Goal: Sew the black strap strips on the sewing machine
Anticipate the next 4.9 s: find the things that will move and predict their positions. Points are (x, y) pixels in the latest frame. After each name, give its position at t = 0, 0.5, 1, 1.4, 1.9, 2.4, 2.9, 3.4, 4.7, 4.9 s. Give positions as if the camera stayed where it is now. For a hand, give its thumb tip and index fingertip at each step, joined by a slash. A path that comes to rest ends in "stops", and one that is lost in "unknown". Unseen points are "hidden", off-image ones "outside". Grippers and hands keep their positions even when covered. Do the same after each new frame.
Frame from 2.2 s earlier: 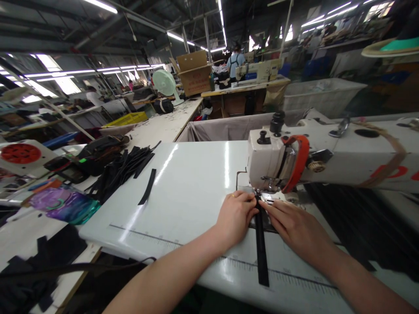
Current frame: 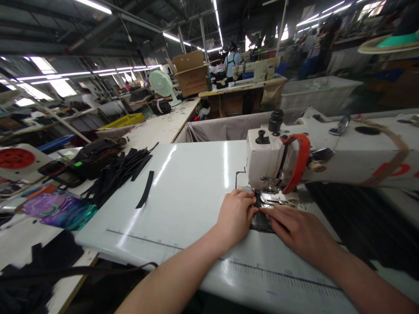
black strap strip: (258, 200) (259, 199) (231, 192) (209, 187) stops
black strap strip: hidden hidden (339, 224) (277, 250) (255, 244) (262, 242) (262, 237) (264, 237) (258, 199) (258, 199)
left hand: (258, 208)/(260, 205) (258, 209)/(259, 210) (266, 206)/(258, 193) (257, 202)/(258, 196) (255, 208)/(256, 207) (256, 206)/(259, 212) (257, 207)/(258, 209) (259, 203)/(257, 208) stops
right hand: (272, 216)/(262, 210) (272, 216)/(260, 211) (349, 199)/(351, 209) (277, 225)/(263, 224) (270, 233)/(254, 224) (270, 229)/(254, 218) (267, 227)/(256, 216) (268, 222)/(254, 212) (274, 219)/(260, 210) (273, 219)/(260, 208)

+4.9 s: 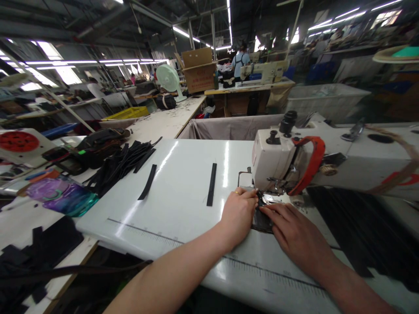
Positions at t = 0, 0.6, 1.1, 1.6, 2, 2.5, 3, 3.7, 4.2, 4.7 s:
black strap strip: (212, 184) (199, 171) (173, 178) stops
black strap strip: (260, 200) (258, 200) (235, 183) (262, 230) (262, 229) (262, 222) (260, 204) (260, 197) stops
left hand: (260, 202)/(261, 210) (207, 179)/(213, 176) (241, 186)/(238, 187) (257, 210)/(258, 212) (259, 210)/(259, 214) (258, 206)/(259, 210) (260, 208)/(259, 210) (261, 207)/(262, 206) (259, 207)/(260, 203) (259, 206)/(259, 208)
right hand: (274, 220)/(261, 209) (275, 221)/(262, 212) (275, 220)/(261, 209) (272, 222)/(260, 214) (271, 224)/(261, 216) (277, 223)/(262, 217) (277, 224)/(263, 221) (277, 220)/(261, 208) stops

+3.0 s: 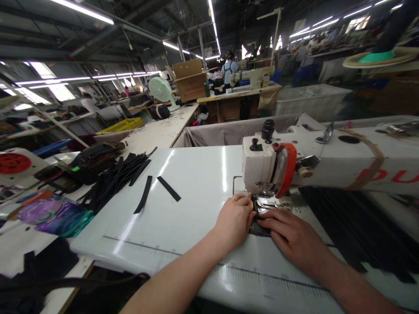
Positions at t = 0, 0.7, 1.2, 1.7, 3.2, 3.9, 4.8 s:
black strap strip: (255, 208) (254, 200) (254, 201) (255, 201) (185, 188) stops
black strap strip: hidden hidden hidden hidden (267, 251) (259, 231) (257, 217)
left hand: (255, 212)/(255, 213) (256, 210)/(257, 209) (254, 211)/(255, 207) (254, 209)/(254, 211) (249, 206)/(249, 201) (251, 208)/(253, 210) (253, 209)/(255, 211)
right hand: (272, 226)/(258, 224) (272, 222)/(256, 211) (272, 221)/(256, 211) (273, 221)/(258, 211) (273, 241)/(249, 232) (270, 227)/(254, 218) (271, 229)/(259, 230)

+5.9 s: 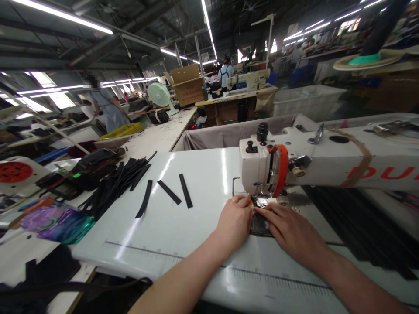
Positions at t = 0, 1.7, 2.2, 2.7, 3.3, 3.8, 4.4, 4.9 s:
black strap strip: (255, 202) (207, 202) (232, 225) (256, 236) (255, 249) (256, 245) (259, 248) (263, 240)
left hand: (255, 210)/(256, 211) (241, 193)/(239, 195) (240, 204)/(249, 202) (258, 232)/(254, 207) (260, 240)/(255, 218) (259, 236)/(256, 212) (261, 227)/(257, 214) (256, 217)/(256, 211)

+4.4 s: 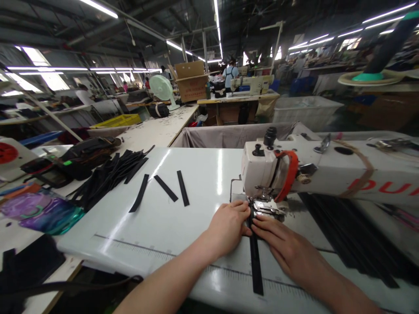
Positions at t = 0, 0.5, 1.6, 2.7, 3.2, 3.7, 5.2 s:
black strap strip: (255, 250) (257, 243) (251, 208) (220, 201) (207, 198) (196, 202) (196, 202)
black strap strip: hidden hidden hidden hidden (315, 222) (274, 253) (259, 245)
left hand: (257, 230)/(253, 216) (253, 219)/(253, 214) (250, 217)/(250, 220) (257, 215)/(249, 197) (222, 193)/(219, 198) (264, 222)/(265, 220) (251, 207)/(249, 215)
right hand: (270, 238)/(252, 229) (272, 236)/(251, 222) (269, 229)/(253, 218) (292, 215)/(285, 207) (303, 221)/(307, 222) (273, 240)/(259, 231) (264, 234)/(249, 223)

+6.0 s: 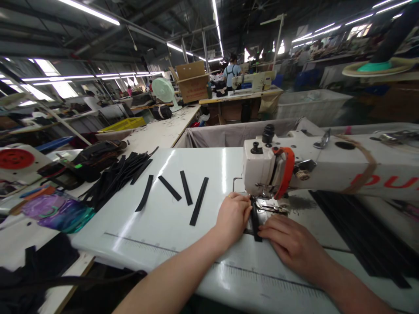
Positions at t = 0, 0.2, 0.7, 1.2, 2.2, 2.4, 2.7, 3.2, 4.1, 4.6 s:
black strap strip: (199, 201) (199, 201) (199, 201) (199, 201) (199, 201) (192, 182) (165, 176) stops
black strap strip: (256, 219) (254, 213) (253, 205) (254, 204) (252, 200) (250, 196) (251, 203) (226, 190) (258, 237) (258, 235)
left hand: (252, 205)/(255, 210) (251, 205)/(254, 212) (253, 206)/(254, 214) (254, 205)/(254, 212) (232, 201)/(233, 200) (191, 190)/(195, 188) (209, 184)/(214, 180) (234, 192)/(231, 195) (256, 227)/(252, 222) (255, 225)/(252, 219)
right hand: (269, 233)/(259, 237) (269, 228)/(257, 227) (269, 225)/(255, 215) (269, 225)/(255, 214) (268, 228)/(256, 214) (267, 226)/(256, 213) (268, 224)/(255, 214) (270, 224)/(255, 214) (264, 231)/(255, 225) (264, 230)/(254, 225)

